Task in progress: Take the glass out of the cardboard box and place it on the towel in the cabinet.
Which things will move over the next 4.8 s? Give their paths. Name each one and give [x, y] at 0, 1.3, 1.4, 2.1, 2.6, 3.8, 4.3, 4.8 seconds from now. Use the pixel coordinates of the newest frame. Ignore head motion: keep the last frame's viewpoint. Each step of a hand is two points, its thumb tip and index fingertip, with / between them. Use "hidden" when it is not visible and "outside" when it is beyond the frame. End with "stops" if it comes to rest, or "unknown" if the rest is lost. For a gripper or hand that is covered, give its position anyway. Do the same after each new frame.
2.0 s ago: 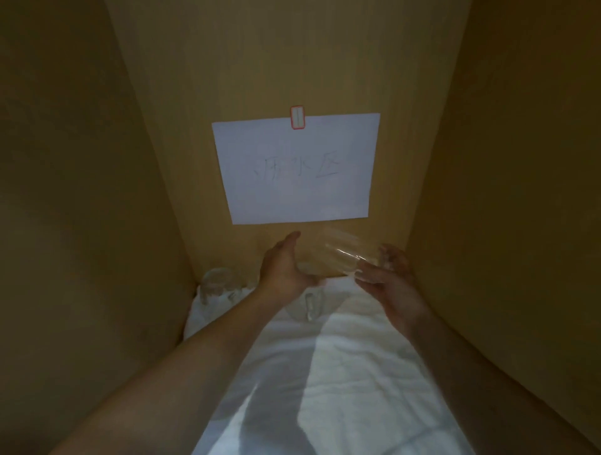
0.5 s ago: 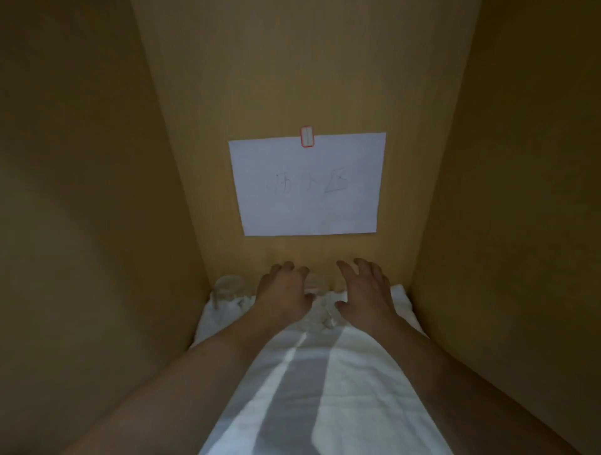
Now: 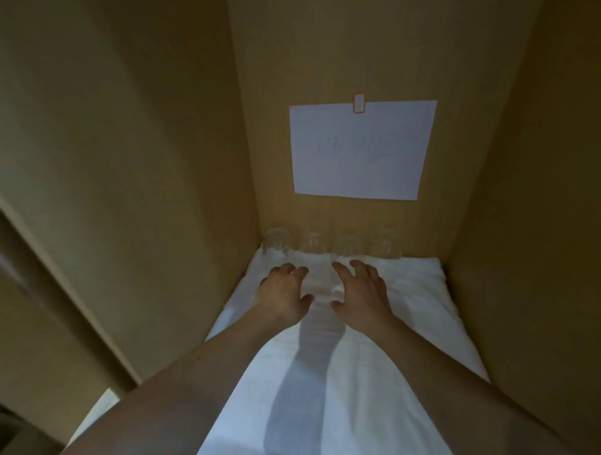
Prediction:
tall clear glass tumbler: hidden hidden hidden hidden hidden [167, 418] [174, 424] [144, 409]
tall clear glass tumbler: hidden hidden hidden hidden hidden [204, 419] [207, 427] [184, 421]
left hand: [312, 293]/[304, 266] outside outside outside [29, 435]/[46, 406] [151, 441]/[164, 405] [168, 445]/[179, 408] [139, 429]/[153, 395]
right hand: [331, 298]/[337, 258] outside outside outside/[51, 434] outside/[90, 423] [178, 444]/[214, 436] [189, 439]/[225, 421] [165, 432]/[198, 418]

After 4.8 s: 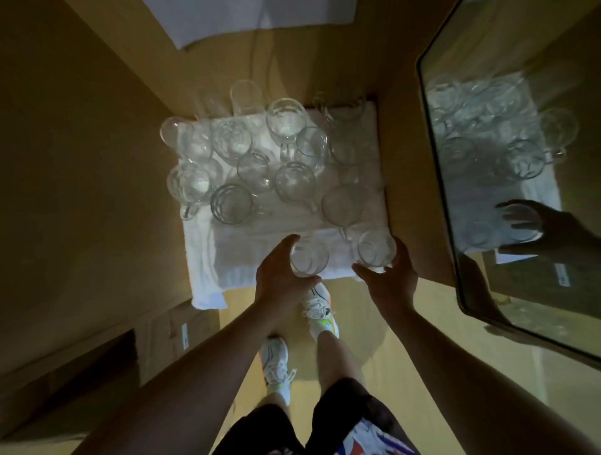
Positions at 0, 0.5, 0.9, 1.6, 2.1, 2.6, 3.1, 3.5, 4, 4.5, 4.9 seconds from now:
tall clear glass tumbler: [308, 256] [237, 211] hidden hidden hidden hidden hidden hidden outside outside outside
tall clear glass tumbler: [376, 249] [363, 212] hidden hidden hidden hidden hidden hidden outside outside outside
left hand: [322, 278]/[300, 235] [278, 258]/[223, 176] unknown
right hand: [353, 266]/[384, 237] [304, 250]/[373, 191] unknown

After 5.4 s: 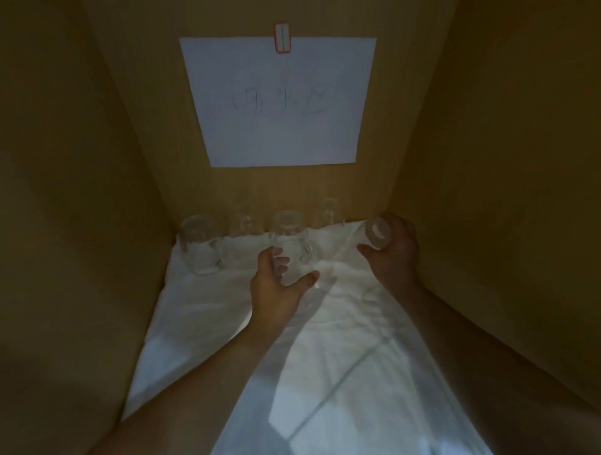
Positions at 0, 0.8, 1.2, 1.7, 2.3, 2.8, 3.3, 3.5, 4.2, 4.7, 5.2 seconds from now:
tall clear glass tumbler: [295, 276] [297, 275] [297, 280] [261, 310] [218, 256] [190, 256] [197, 265] [197, 265] [197, 265] [197, 265] hidden
tall clear glass tumbler: [370, 238] [360, 221] [360, 221] [360, 221] [360, 221] [360, 221] [360, 221] [360, 221] hidden hidden hidden
left hand: [317, 274]/[284, 252] [318, 276]/[289, 250] [321, 280]/[287, 255] [287, 310]/[235, 285] [215, 333]/[196, 308] [206, 319]/[194, 296] [205, 336]/[187, 314] [204, 377]/[183, 354] outside outside outside
right hand: [356, 248]/[380, 218] [345, 229]/[365, 192] [330, 282]/[333, 260] [270, 356]/[268, 307] [209, 281]/[206, 233] [182, 275]/[170, 237] [210, 319]/[207, 258] [219, 356]/[216, 302] outside/[150, 451] outside outside

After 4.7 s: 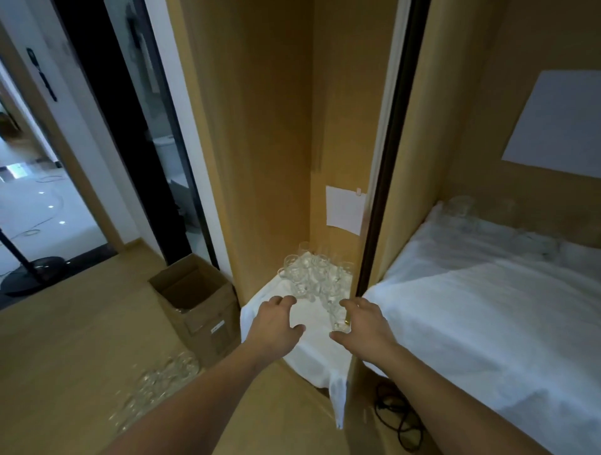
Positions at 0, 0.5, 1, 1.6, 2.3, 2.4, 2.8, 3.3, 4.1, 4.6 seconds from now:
clear glass mug with handle: hidden hidden [331, 291] [331, 291] [331, 291] [331, 291] [331, 291] [328, 288] [291, 256] [270, 224]
glass mug with red sticker: hidden hidden [342, 313] [342, 313] [342, 313] [342, 313] [342, 313] [340, 315] [317, 281] [303, 246]
left hand: [304, 320]/[294, 296] [255, 324]/[250, 302] [260, 285]/[254, 275] [284, 279]/[280, 272] [311, 298]/[309, 297] [314, 301]/[312, 300] [331, 307]/[329, 306] [315, 307]/[322, 302] [289, 260]/[280, 264] [258, 223]/[249, 231]
right hand: [329, 330]/[340, 299] [272, 343]/[287, 315] [275, 299]/[288, 284] [295, 297]/[309, 293] [317, 318]/[332, 326] [318, 320]/[333, 328] [329, 318]/[335, 325] [324, 321]/[325, 325] [312, 283]/[307, 294] [298, 250]/[287, 259]

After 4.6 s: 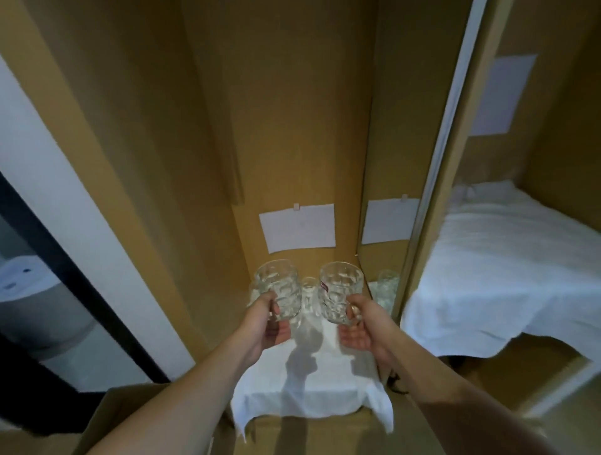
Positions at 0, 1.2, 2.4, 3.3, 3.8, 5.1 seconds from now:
clear glass mug with handle: [279, 289] [477, 298] [506, 242] [471, 215] [454, 225] [441, 209]
glass mug with red sticker: [341, 292] [563, 328] [579, 262] [508, 216] [497, 222] [499, 225]
left hand: [273, 296]/[277, 314] [460, 299]/[456, 329] [509, 243]/[519, 256] [486, 219]/[475, 238] [455, 224]/[447, 228] [468, 211]/[447, 189]
right hand: [347, 300]/[349, 317] [599, 351]/[585, 375] outside [518, 218]/[511, 238] [522, 234]/[506, 215] [522, 241]/[508, 222]

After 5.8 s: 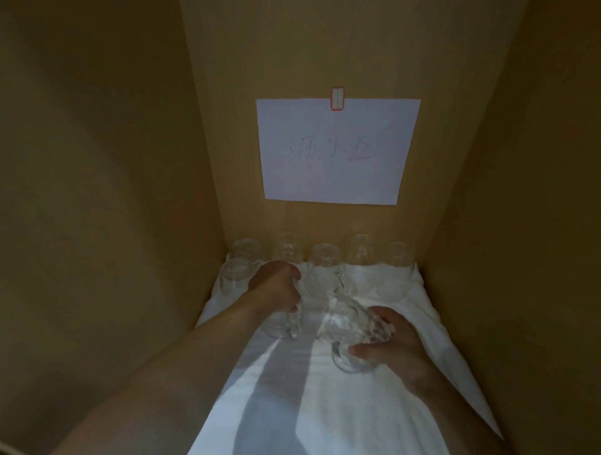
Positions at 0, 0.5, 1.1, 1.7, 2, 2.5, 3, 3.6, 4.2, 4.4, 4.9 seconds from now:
clear glass mug with handle: [281, 311] [285, 304] [288, 297] [282, 294] [282, 294] [282, 294] [282, 294] hidden hidden hidden hidden
glass mug with red sticker: [355, 326] [341, 306] [329, 303] [326, 299] [326, 299] [326, 299] [326, 299] hidden hidden hidden hidden
left hand: [293, 306]/[297, 273] [297, 286]/[294, 266] [297, 283]/[295, 267] [289, 327]/[268, 291] [250, 407]/[230, 360] outside outside outside outside outside outside
right hand: [349, 359]/[362, 316] [341, 313]/[313, 273] [324, 315]/[312, 268] [309, 346]/[307, 299] [273, 410]/[268, 353] outside outside outside outside outside outside

